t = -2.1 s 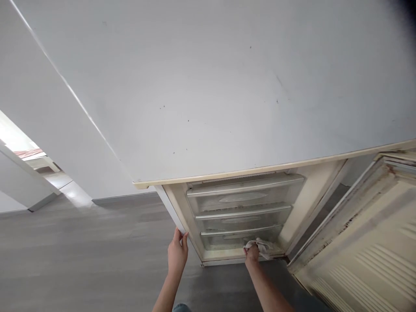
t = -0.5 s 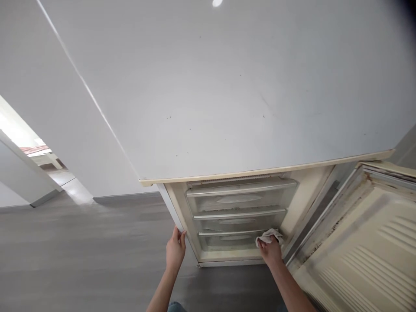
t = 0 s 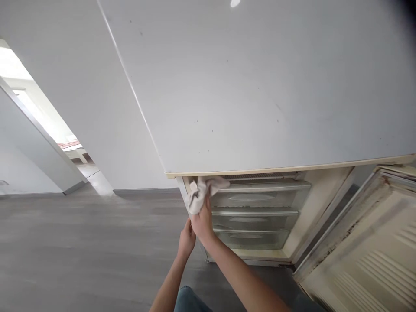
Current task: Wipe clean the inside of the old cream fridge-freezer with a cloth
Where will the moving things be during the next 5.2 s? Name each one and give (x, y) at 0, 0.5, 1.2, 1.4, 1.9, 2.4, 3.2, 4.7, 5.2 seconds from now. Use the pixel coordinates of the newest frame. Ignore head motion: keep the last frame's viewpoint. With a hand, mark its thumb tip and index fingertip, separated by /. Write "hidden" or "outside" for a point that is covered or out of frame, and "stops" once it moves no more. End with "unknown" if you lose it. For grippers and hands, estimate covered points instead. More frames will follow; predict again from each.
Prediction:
white cleaning cloth: (203, 192) (197, 218) (212, 259) (214, 256) (248, 259) (274, 253) (306, 180) hidden hidden
left hand: (195, 225)/(196, 218) (193, 219)/(192, 212) stops
right hand: (194, 204)/(199, 188) (193, 230)/(198, 213) (216, 260)/(210, 253) (219, 260)/(214, 255) (256, 262)/(248, 256) (277, 254)/(275, 260) (307, 186)/(305, 172) unknown

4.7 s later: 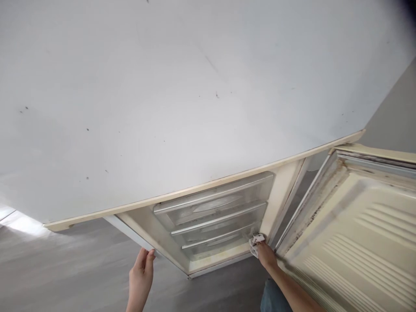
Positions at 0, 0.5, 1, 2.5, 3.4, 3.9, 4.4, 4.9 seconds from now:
white cleaning cloth: hidden hidden (273, 294) outside outside hidden hidden outside
left hand: (153, 251)/(153, 254) (154, 250)/(156, 245) (177, 273)/(176, 269) unknown

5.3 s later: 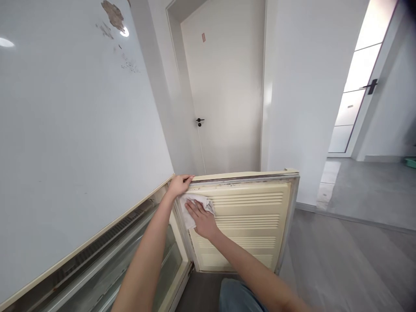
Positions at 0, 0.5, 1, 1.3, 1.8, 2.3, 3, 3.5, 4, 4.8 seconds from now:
white cleaning cloth: (197, 209) (284, 198) (216, 204) (203, 213) (275, 198) (197, 206) (277, 195) (275, 217) (241, 214) (230, 220)
right hand: (197, 222)/(187, 205) (264, 203)/(280, 192) (209, 218)/(207, 198) (206, 227)/(194, 209) (257, 201)/(270, 191) (194, 222)/(189, 201) (261, 200)/(275, 190) (264, 217)/(276, 210) (227, 217)/(239, 207) (223, 234)/(223, 215)

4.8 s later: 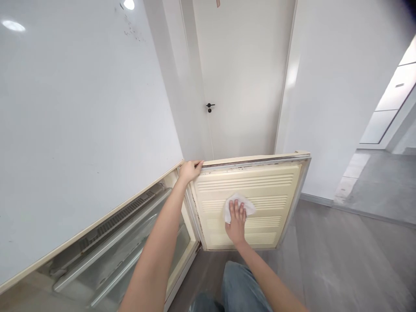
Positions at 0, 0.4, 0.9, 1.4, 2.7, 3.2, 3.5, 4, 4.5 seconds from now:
white cleaning cloth: (239, 207) (279, 204) (279, 208) (226, 211) hidden hidden hidden (229, 190) (214, 236)
right hand: (230, 219)/(232, 202) (262, 207)/(276, 197) (264, 211)/(277, 202) (218, 224)/(220, 206) unknown

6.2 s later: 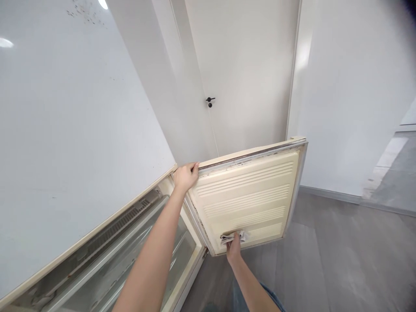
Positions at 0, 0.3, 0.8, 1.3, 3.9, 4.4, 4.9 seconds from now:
white cleaning cloth: (234, 237) (214, 244) (242, 234) (292, 191) (269, 245) (247, 246) (226, 246)
right hand: (234, 230)/(231, 231) (216, 234)/(213, 236) (248, 228)/(245, 226) (280, 189)/(286, 183) (271, 240)/(267, 233) unknown

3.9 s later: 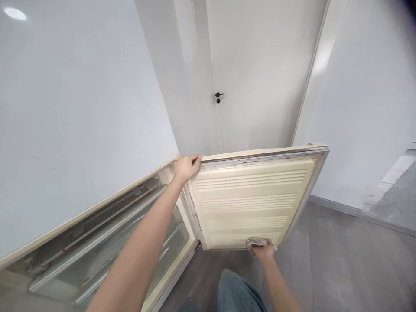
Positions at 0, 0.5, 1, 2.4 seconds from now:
white cleaning cloth: (261, 245) (239, 243) (218, 241) (196, 236)

